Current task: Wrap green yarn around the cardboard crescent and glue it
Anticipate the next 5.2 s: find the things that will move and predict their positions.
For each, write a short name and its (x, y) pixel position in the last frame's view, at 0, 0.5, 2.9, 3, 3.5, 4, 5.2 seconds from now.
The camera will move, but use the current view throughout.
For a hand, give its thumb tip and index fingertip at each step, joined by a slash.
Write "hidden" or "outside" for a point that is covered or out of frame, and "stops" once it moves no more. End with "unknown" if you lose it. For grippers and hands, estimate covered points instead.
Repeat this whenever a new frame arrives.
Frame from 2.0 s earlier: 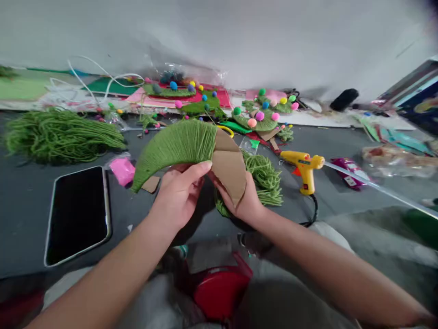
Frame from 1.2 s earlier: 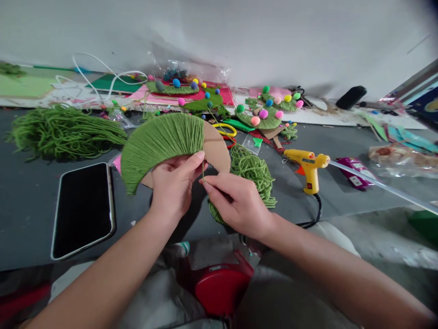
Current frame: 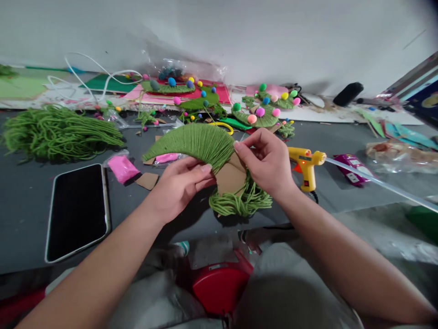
yarn-wrapped cardboard crescent: (204, 144) (209, 170) (175, 160) (189, 168) (217, 192) (206, 177) (205, 192)
left hand: (213, 165)/(217, 158) (187, 158)/(180, 135) (183, 154)/(166, 153) (201, 166)/(184, 161) (232, 189)/(215, 186) (216, 169)/(202, 169) (221, 183)/(206, 179)
right hand: (235, 145)/(246, 152) (234, 161)/(242, 161) (281, 168)/(258, 154) (264, 174)/(243, 143) (234, 166)/(235, 173) (224, 192)/(220, 190) (227, 184)/(230, 185)

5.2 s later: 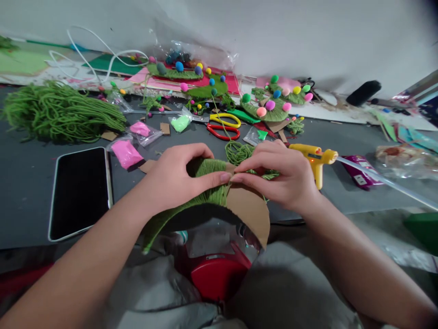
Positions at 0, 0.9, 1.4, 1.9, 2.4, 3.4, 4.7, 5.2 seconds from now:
yarn-wrapped cardboard crescent: (211, 183) (216, 166) (201, 152) (205, 167) (215, 186) (201, 151) (159, 118) (219, 166)
left hand: (228, 175)/(212, 170) (227, 156)/(213, 157) (210, 144)/(192, 144) (220, 161)/(202, 156) (227, 180)/(218, 176) (212, 137)/(199, 143) (168, 110)/(152, 114) (236, 156)/(218, 154)
right hand: (234, 175)/(237, 177) (230, 171)/(225, 170) (228, 186)/(222, 179) (234, 175)/(231, 172) (227, 167)/(239, 162) (226, 167)/(220, 166) (249, 151)/(243, 141) unknown

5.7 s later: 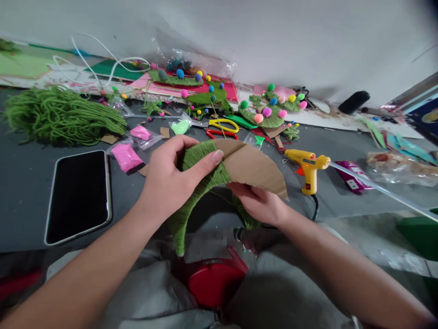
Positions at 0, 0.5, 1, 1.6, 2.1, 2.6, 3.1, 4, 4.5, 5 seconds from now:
yarn-wrapped cardboard crescent: (211, 164) (203, 164) (217, 190) (211, 171) (195, 161) (201, 164) (219, 183) (223, 192) (213, 128) (219, 139)
left hand: (219, 156)/(204, 154) (212, 161)/(196, 156) (226, 188)/(223, 179) (224, 165)/(211, 161) (206, 160)/(190, 150) (211, 164)/(195, 156) (223, 182)/(218, 173) (232, 198)/(221, 177) (228, 166)/(212, 182) (239, 173)/(231, 178)

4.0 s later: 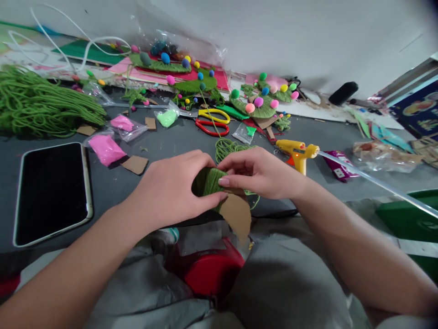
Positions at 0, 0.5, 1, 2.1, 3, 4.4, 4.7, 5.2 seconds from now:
yarn-wrapped cardboard crescent: (212, 183) (199, 115) (207, 127) (205, 131) (195, 123) (196, 130) stops
yellow hot glue gun: (298, 153) (298, 153) (298, 153) (298, 153) hidden (283, 174) (284, 174) (289, 171)
left hand: (222, 189)/(210, 168) (216, 156)/(201, 173) (228, 163)/(221, 170) (229, 170)/(225, 174) (221, 163)/(215, 170) stops
right hand: (222, 183)/(219, 177) (227, 149)/(233, 143) (234, 161)/(236, 151) (246, 165)/(245, 160) unknown

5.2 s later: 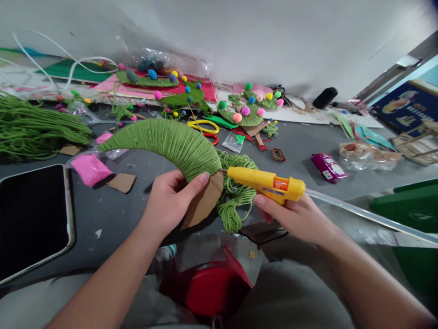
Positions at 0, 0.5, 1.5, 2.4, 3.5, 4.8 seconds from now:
yarn-wrapped cardboard crescent: (182, 144) (183, 144) (183, 143) (157, 143) (164, 145) (166, 146)
yellow hot glue gun: (271, 186) (300, 159) (295, 163) stops
left hand: (209, 178)/(205, 183) (208, 178)/(206, 182) (211, 179)/(207, 184) (205, 187)/(205, 189) stops
right hand: (256, 199)/(264, 214) (289, 163)/(290, 172) unknown

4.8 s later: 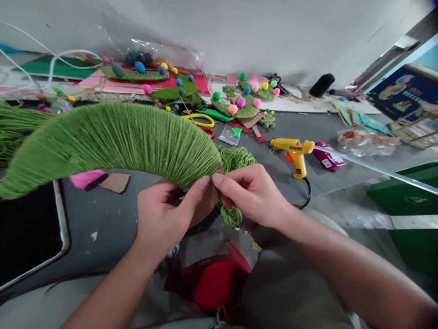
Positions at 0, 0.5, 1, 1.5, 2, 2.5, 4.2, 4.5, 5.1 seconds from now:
yarn-wrapped cardboard crescent: (156, 141) (156, 141) (157, 142) (155, 139) (135, 129) (186, 147) (189, 147) (189, 145) (180, 141)
green yarn strand: hidden hidden hidden hidden hidden (247, 205) (358, 133) (326, 162) (229, 181)
left hand: (204, 183)/(203, 188) (204, 184)/(202, 190) (204, 184)/(202, 191) (201, 181)/(198, 191) (179, 166)/(174, 173) (199, 178)/(200, 177) (213, 174)/(213, 172) (211, 176)/(212, 174) (215, 184)/(213, 184)
right hand: (213, 177)/(231, 207) (218, 175)/(231, 206) (217, 172)/(229, 206) (223, 164)/(232, 199) (270, 156)/(271, 166) (256, 208)/(253, 204) outside/(398, 94) (385, 125)/(329, 136) (235, 183)/(231, 185)

